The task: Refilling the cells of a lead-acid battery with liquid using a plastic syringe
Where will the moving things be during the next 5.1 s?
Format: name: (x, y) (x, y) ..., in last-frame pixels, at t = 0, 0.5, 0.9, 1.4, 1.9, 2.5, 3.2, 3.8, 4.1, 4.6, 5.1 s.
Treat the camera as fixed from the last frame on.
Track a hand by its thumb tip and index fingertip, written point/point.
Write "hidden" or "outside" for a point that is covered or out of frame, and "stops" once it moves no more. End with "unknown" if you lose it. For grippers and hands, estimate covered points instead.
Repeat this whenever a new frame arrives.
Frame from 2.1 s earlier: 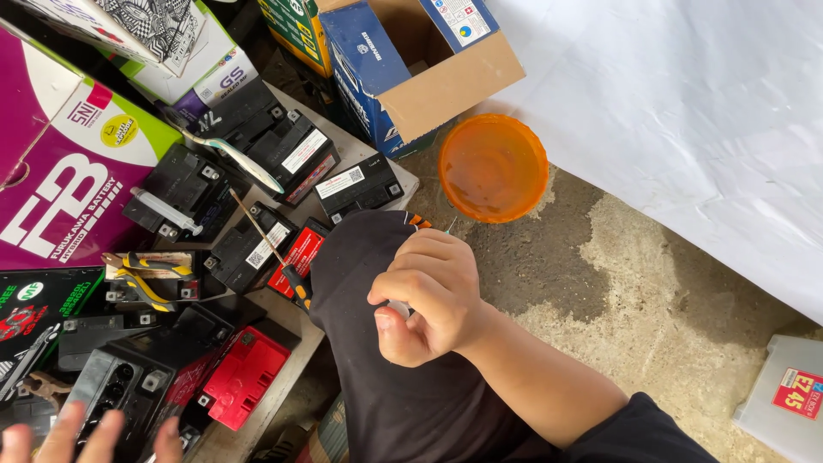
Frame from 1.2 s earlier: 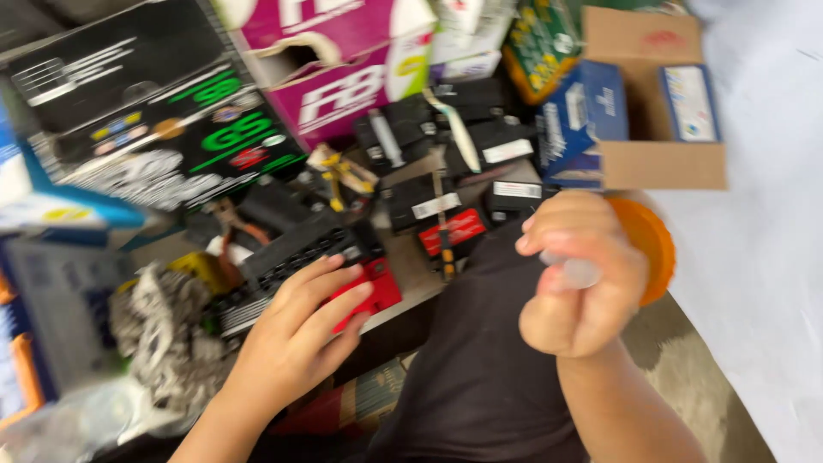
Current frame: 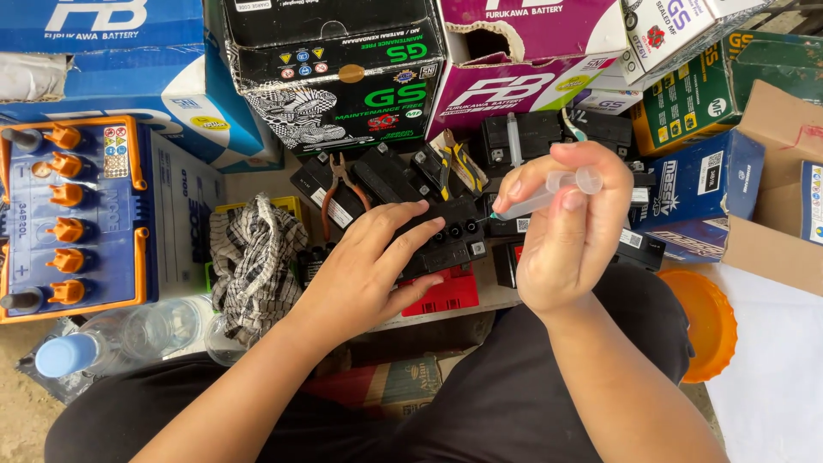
clear plastic syringe with green needle hub: (538, 195) (515, 195) (510, 192) (506, 190) (507, 184) (509, 185) (515, 183) (525, 180) (533, 182) (725, 382) (760, 429)
small black six-cell battery: (440, 238) (434, 239) (432, 241) (434, 241) (434, 241) (434, 241) (433, 242) (433, 241) (433, 242) (461, 244) (461, 244)
left hand: (437, 278)/(437, 218) (435, 286)/(425, 204) (435, 285)/(424, 204) (435, 283)/(424, 206) (437, 285)/(425, 208) (438, 285)/(426, 208) (438, 286)/(425, 208) (437, 285)/(425, 208) (436, 286)/(425, 209) (466, 327)/(464, 260) (654, 455)/(684, 388)
right hand: (574, 189)/(564, 150) (547, 186)/(532, 144) (543, 176)/(531, 141) (535, 170)/(511, 161) (543, 158)/(512, 155) (545, 158)/(511, 163) (558, 167)/(512, 173) (578, 166)/(521, 176) (582, 176)/(527, 176) (672, 333)/(700, 342) (728, 447)/(735, 416)

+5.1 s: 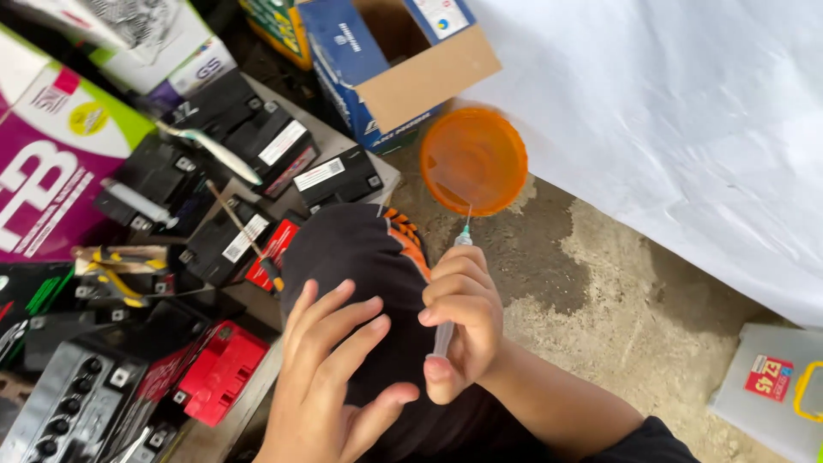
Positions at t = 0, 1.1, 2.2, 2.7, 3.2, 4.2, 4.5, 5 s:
clear plastic syringe with green needle hub: (449, 309) (347, 327) outside outside outside outside outside (79, 290)
small black six-cell battery: (96, 392) (96, 392) (108, 412) (37, 450) (52, 428) (84, 397) (75, 403) (75, 403)
left hand: (420, 392)/(382, 325) (371, 391)/(346, 331) (145, 462)/(38, 435) outside (115, 451)/outside (146, 426)/(24, 394) outside (121, 447)/(100, 425)
right hand: (424, 360)/(427, 314) (377, 296)/(384, 293) (11, 266)/outside (87, 272)/outside (75, 286)/outside (29, 287)/outside (104, 210)/(62, 180) (186, 253)/(166, 215)

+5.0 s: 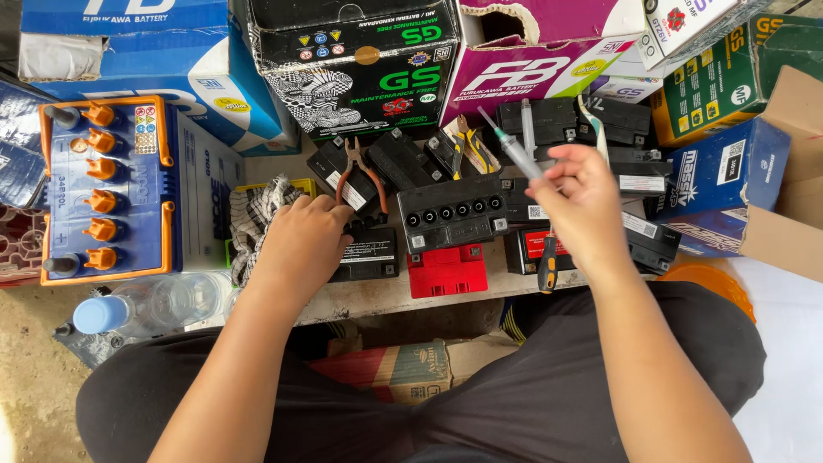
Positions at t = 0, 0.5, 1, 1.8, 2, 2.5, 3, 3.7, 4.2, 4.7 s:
clear plastic syringe with green needle hub: (521, 157) (491, 163) (468, 150) stops
black battery cap strip: hidden hidden (370, 166) (449, 206) (447, 202) (450, 203) (449, 207) stops
left hand: (345, 242)/(346, 217) (342, 226)/(348, 207) (354, 202)/(365, 171) (412, 225)/(416, 175) (419, 231)/(415, 176) (416, 224)/(418, 184) (419, 229)/(421, 188) (414, 219)/(418, 187) (417, 213)/(402, 161) (414, 218)/(410, 169)
right hand: (535, 185)/(555, 153) (501, 183)/(508, 150) (504, 192)/(498, 150) (487, 204)/(481, 182) (498, 202)/(495, 182) (506, 205)/(503, 192) (503, 204)/(501, 194) (501, 209)/(503, 198) (497, 201)/(489, 154) (507, 201)/(495, 149)

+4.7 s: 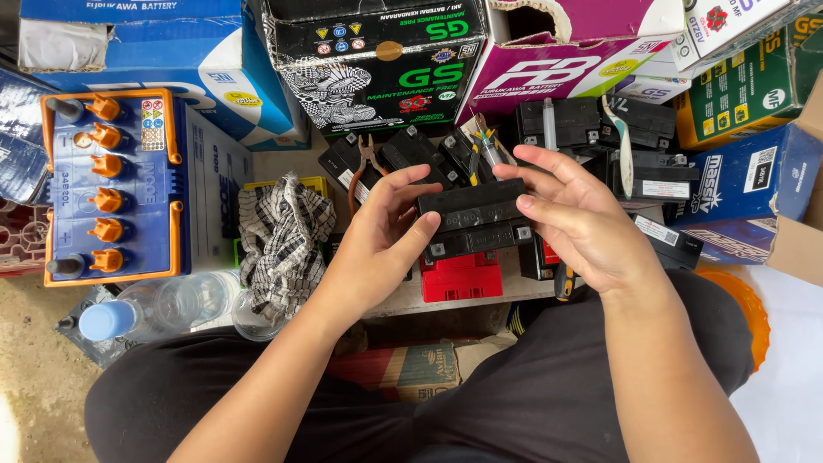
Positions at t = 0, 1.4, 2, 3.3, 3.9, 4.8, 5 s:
left hand: (431, 223)/(427, 172) (472, 219)/(456, 188) (482, 214)/(449, 177) (484, 218)/(452, 181) (453, 224)/(438, 173) (470, 217)/(447, 180) (471, 212)/(446, 177)
right hand: (527, 207)/(515, 152) (501, 200)/(496, 165) (483, 212)/(488, 166) (494, 209)/(488, 169) (501, 215)/(490, 171) (482, 212)/(482, 171) (481, 209)/(483, 171)

